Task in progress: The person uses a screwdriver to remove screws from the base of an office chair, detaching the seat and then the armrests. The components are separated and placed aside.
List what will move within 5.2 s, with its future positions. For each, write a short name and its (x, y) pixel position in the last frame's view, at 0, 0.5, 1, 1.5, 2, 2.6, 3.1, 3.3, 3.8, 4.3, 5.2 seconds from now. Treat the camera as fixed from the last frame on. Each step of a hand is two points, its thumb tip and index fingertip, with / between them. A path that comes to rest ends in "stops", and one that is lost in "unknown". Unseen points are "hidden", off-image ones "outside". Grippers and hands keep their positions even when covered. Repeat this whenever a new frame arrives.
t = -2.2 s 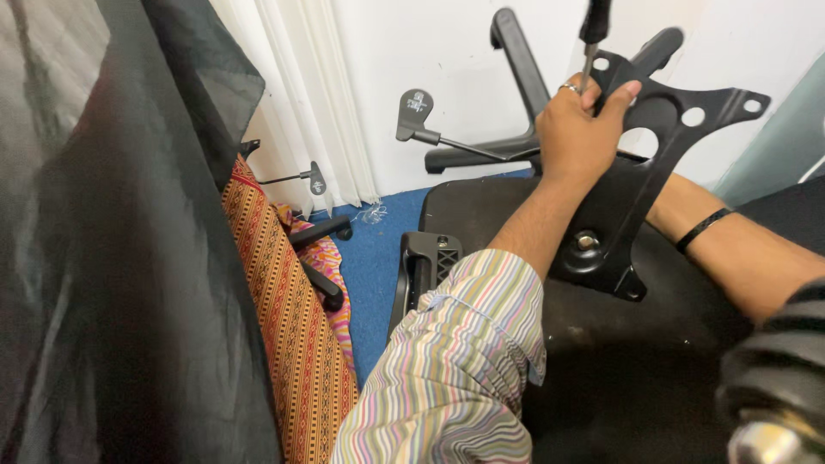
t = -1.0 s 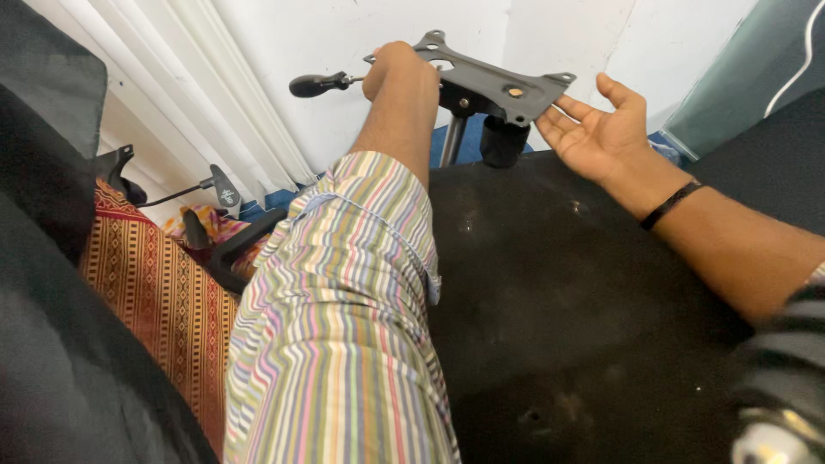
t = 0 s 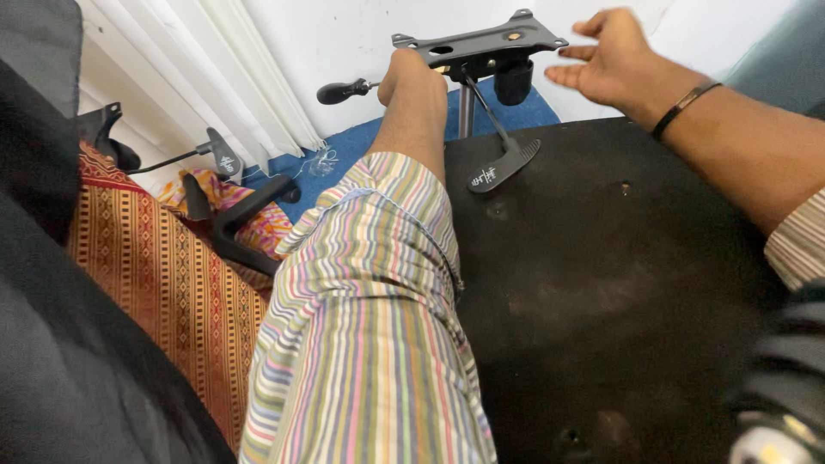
black-handled screwdriver: (365, 86) (372, 73) (402, 81) (380, 94) (376, 104) (359, 104) (362, 105) (361, 106) (361, 96) (300, 146) (271, 198)
wheeled chair base with metal mounting plate: (472, 59) (483, 60) (445, 56) (396, 64) (398, 73) (410, 69) (411, 76) (418, 74) (423, 69) (487, 327) (487, 327)
black chair seat with armrests: (599, 322) (599, 322) (599, 322) (599, 322) (599, 322) (599, 322) (599, 322) (599, 322) (599, 322) (599, 322) (531, 249)
left hand: (415, 44)/(422, 52) (417, 35)/(425, 38) (404, 125)/(395, 122) (394, 134)/(386, 134) (386, 140)/(381, 141) (372, 140)/(370, 142) (373, 141)/(369, 143) (372, 141)/(369, 144) (373, 132)/(369, 136) (338, 190)/(313, 205) (357, 215)/(325, 240)
right hand: (582, 24)/(572, 25) (536, 147)/(512, 111) (481, 138)/(478, 115) (459, 121)/(463, 99) (484, 115)/(501, 111) (507, 116)/(525, 75) (521, 132)/(516, 111) (525, 132)/(516, 122) (473, 114)/(495, 117) (579, 76)/(579, 74) (681, 138)/(681, 134)

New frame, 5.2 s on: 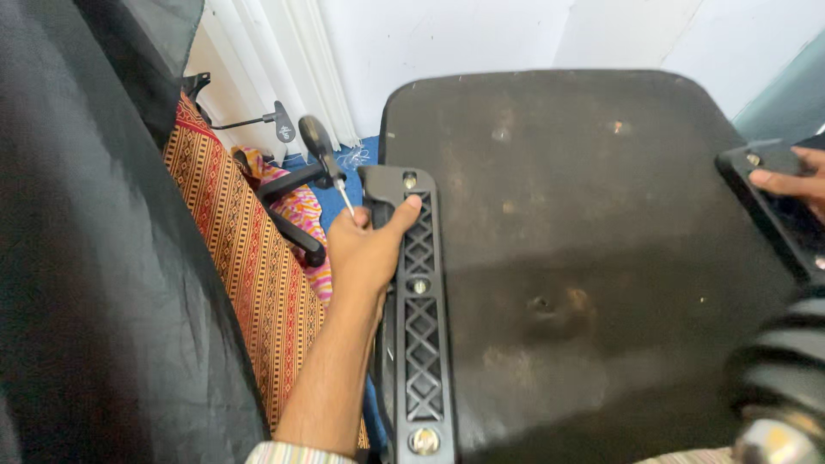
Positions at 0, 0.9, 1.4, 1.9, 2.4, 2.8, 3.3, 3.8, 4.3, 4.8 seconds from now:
black-handled screwdriver: (335, 175) (373, 103) (391, 95) (393, 157) (382, 179) (365, 212) (365, 186) (352, 190) (373, 175) (386, 171)
black chair seat with armrests: (574, 264) (575, 160) (554, 155) (536, 163) (558, 167) (563, 185) (556, 187) (552, 192) (556, 198) (560, 184)
left hand: (411, 204)/(376, 223) (428, 107)/(406, 125) (444, 143)/(421, 139) (479, 194)/(419, 199) (451, 183)/(405, 198) (424, 193)/(403, 215) (424, 198)/(386, 209) (403, 196)/(387, 210) (406, 187)/(404, 206) (441, 205)/(413, 203)
right hand: (746, 179)/(746, 176) (685, 79)/(721, 49) (673, 112)/(698, 85) (664, 166)/(676, 150) (625, 233)/(631, 179) (593, 288)/(619, 230) (567, 287)/(601, 234) (568, 292)/(603, 237) (574, 291)/(608, 234) (580, 271)/(597, 226)

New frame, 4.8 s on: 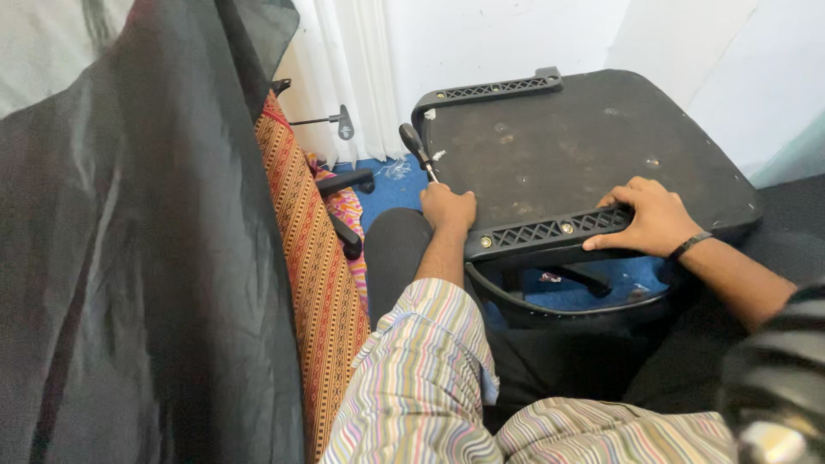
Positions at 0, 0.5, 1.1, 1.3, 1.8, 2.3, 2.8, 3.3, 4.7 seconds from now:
black-handled screwdriver: (424, 160) (422, 167) (500, 137) (533, 150) (521, 126) (513, 135) (509, 141) stops
left hand: (468, 192)/(444, 191) (462, 200)/(441, 194) (496, 164)/(506, 185) (518, 178)/(530, 193) (497, 189)/(503, 179) (496, 195)/(503, 188) (500, 194)/(504, 186) (500, 191)/(501, 190) (499, 190)/(495, 179)
right hand: (587, 247)/(603, 212) (589, 257)/(605, 223) (585, 138)/(566, 132) (552, 102)/(570, 47) (524, 78)/(525, 63) (516, 87)/(528, 35) (518, 41)/(511, 57) (521, 48)/(497, 60) (525, 67)/(517, 48)

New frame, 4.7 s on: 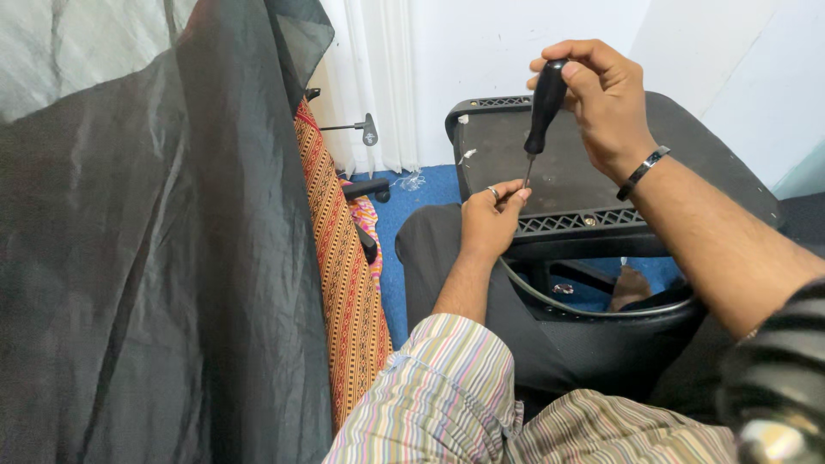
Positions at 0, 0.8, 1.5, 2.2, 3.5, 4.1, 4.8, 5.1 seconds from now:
right hand: (558, 75)/(551, 58) (557, 81)/(553, 60) (551, 90)/(546, 63) (552, 92)/(549, 55) (561, 80)/(557, 54) (560, 82)/(561, 54) (570, 83)/(560, 56) (564, 86)/(561, 59)

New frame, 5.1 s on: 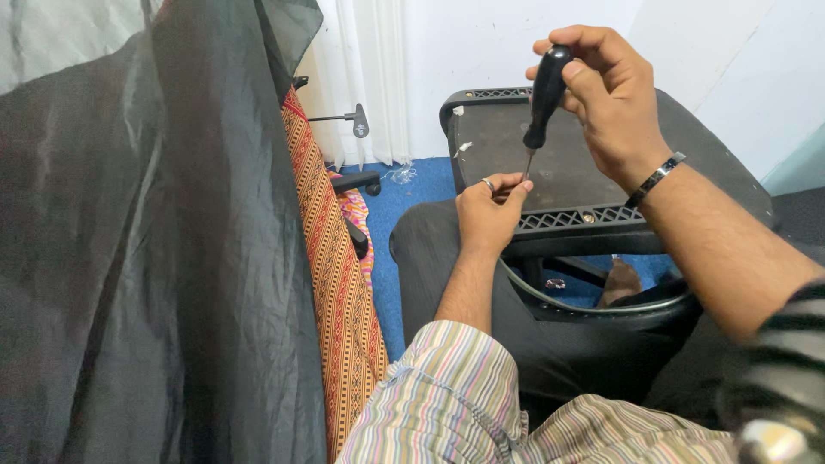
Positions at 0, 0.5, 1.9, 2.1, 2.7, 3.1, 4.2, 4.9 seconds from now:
right hand: (563, 74)/(561, 44) (550, 72)/(554, 35) (544, 76)/(546, 39) (567, 71)/(550, 44) (557, 69)/(553, 35) (563, 63)/(556, 33) (558, 69)/(545, 41) (542, 75)/(549, 32)

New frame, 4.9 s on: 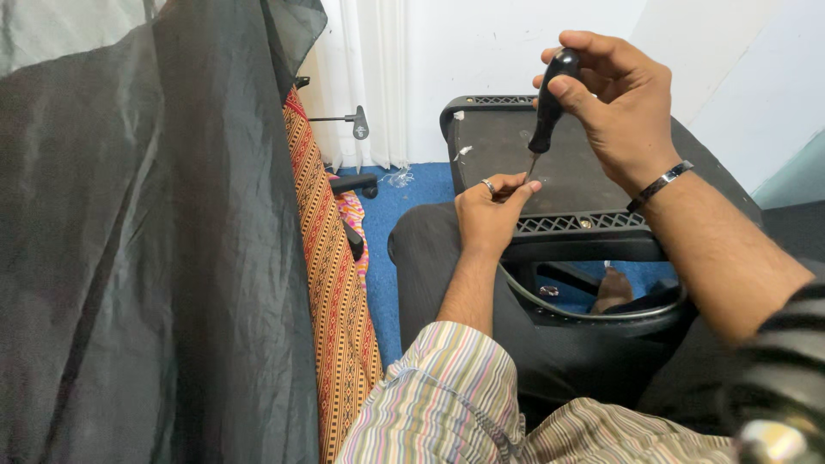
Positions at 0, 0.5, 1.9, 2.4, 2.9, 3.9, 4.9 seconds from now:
black-handled screwdriver: (539, 147) (535, 144) (540, 142) (539, 144) (542, 145) (437, 134) (563, 125)
small silver screw: hidden hidden hidden hidden hidden (511, 223) (687, 161)
left hand: (534, 183)/(525, 175) (533, 182)/(524, 173) (530, 180)/(525, 171) (533, 181)/(524, 178) (535, 180)/(527, 174) (466, 164)/(463, 152) (586, 168)/(589, 163)
right hand: (554, 84)/(562, 43) (560, 80)/(562, 36) (571, 73)/(563, 39) (561, 79)/(560, 39) (573, 71)/(568, 46) (516, 222)/(507, 211) (685, 175)/(692, 170)

